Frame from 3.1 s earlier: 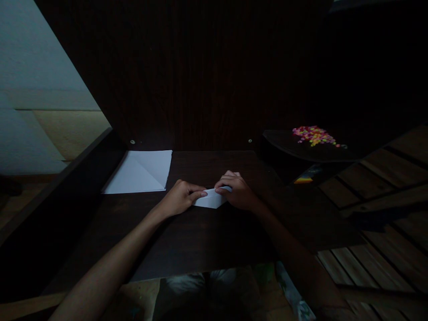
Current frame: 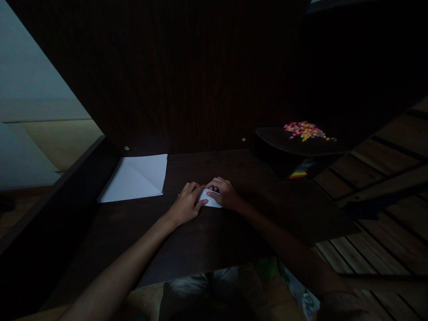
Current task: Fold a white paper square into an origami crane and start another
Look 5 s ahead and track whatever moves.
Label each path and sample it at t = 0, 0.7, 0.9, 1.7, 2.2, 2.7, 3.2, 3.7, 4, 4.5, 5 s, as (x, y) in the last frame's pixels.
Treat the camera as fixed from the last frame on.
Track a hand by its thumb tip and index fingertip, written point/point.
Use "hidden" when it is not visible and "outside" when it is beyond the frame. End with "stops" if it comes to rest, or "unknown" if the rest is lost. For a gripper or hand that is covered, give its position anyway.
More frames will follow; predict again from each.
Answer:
left hand: (206, 201)/(208, 189) (208, 202)/(206, 198) (208, 205)/(207, 197) (207, 204)/(207, 194) (207, 204)/(207, 191) (207, 203)/(208, 190) (206, 204)/(209, 195) (207, 204)/(209, 197) (207, 204)/(208, 194) (208, 204)/(208, 199) (201, 194)/(203, 192)
right hand: (208, 193)/(205, 191) (215, 198)/(205, 200) (214, 203)/(205, 199) (215, 205)/(207, 194) (212, 197)/(206, 193) (210, 194)/(210, 196) (217, 200)/(209, 199) (218, 201)/(212, 202) (221, 204)/(213, 196) (212, 197)/(210, 195) (210, 191)/(211, 191)

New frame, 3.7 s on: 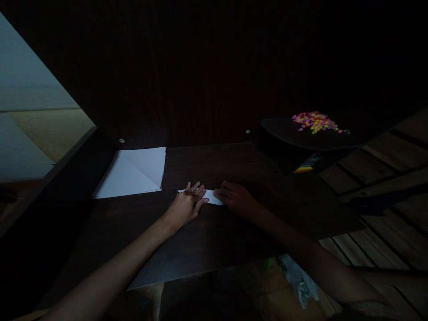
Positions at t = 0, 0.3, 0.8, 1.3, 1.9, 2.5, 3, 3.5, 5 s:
folded white origami paper: (209, 196) (209, 196) (209, 196) (205, 188) stops
left hand: (207, 200)/(210, 193) (208, 200)/(208, 190) (209, 200)/(208, 195) (201, 191)/(203, 188) (201, 189)/(203, 189) (202, 190)/(205, 188) (199, 187)/(200, 185) (197, 185)/(198, 184) (199, 192)/(204, 190)
right hand: (218, 197)/(213, 198) (222, 200)/(214, 191) (212, 193)/(210, 191) (211, 187)/(212, 187) (213, 185)/(214, 186) (214, 184)/(212, 184) (218, 179)/(216, 180) (218, 180)/(216, 181) (212, 187)/(213, 185)

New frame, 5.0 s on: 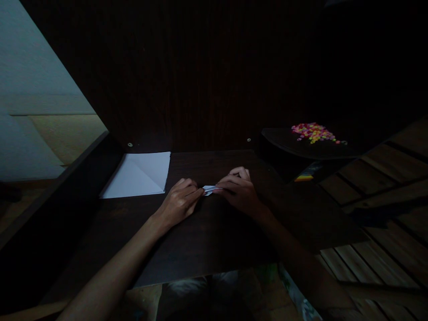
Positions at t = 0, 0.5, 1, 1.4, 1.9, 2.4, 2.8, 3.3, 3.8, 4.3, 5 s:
left hand: (201, 195)/(207, 193) (202, 196)/(207, 194) (204, 197)/(208, 195) (203, 194)/(206, 191) (208, 199)/(216, 189) (210, 199)/(212, 190) (208, 194)/(209, 189) (207, 196)/(212, 195) (207, 197)/(213, 194) (207, 199)/(213, 191) (207, 201)/(211, 192)
right hand: (214, 190)/(215, 189) (216, 189)/(219, 189) (215, 188)/(220, 191) (219, 188)/(219, 187) (213, 191)/(213, 189) (215, 189)/(213, 188) (216, 190)/(213, 190) (215, 190)/(213, 193) (218, 192)/(215, 195) (218, 195)/(213, 195) (223, 196)/(214, 192)

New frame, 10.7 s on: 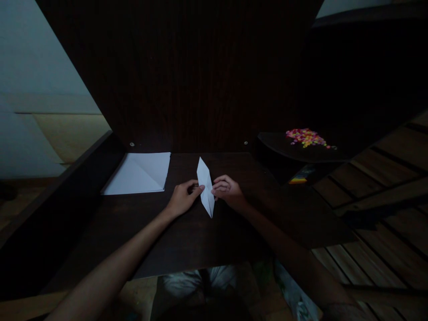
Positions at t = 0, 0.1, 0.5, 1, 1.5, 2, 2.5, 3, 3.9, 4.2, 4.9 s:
right hand: (211, 192)/(216, 183) (211, 192)/(215, 182) (206, 184)/(209, 187) (203, 187)/(206, 182) (204, 184)/(208, 183) (207, 183)/(207, 182) (210, 183)/(207, 183) (206, 188)/(202, 188) (201, 193)/(203, 191) (203, 192)/(204, 192) (211, 185)/(207, 181)

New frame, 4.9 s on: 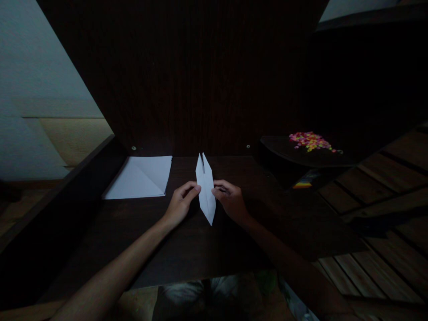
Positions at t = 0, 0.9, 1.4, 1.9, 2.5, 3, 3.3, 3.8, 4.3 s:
folded white origami paper: (205, 189) (204, 186) (205, 187) (205, 188) (203, 189) (201, 197) (203, 192) (206, 190) (206, 192)
left hand: (201, 187)/(201, 193) (204, 192)/(203, 191) (205, 193)/(202, 189) (205, 196)/(201, 183) (204, 196)/(201, 184) (204, 200)/(204, 189) (206, 200)/(202, 191) (207, 198)/(206, 189) (207, 200)/(206, 189)
right hand: (212, 190)/(209, 186) (210, 194)/(209, 189) (211, 195)/(211, 189) (210, 193)/(211, 191) (210, 201)/(210, 197) (210, 206)/(208, 201) (210, 203)/(206, 196) (210, 196)/(214, 198) (209, 199)/(208, 183)

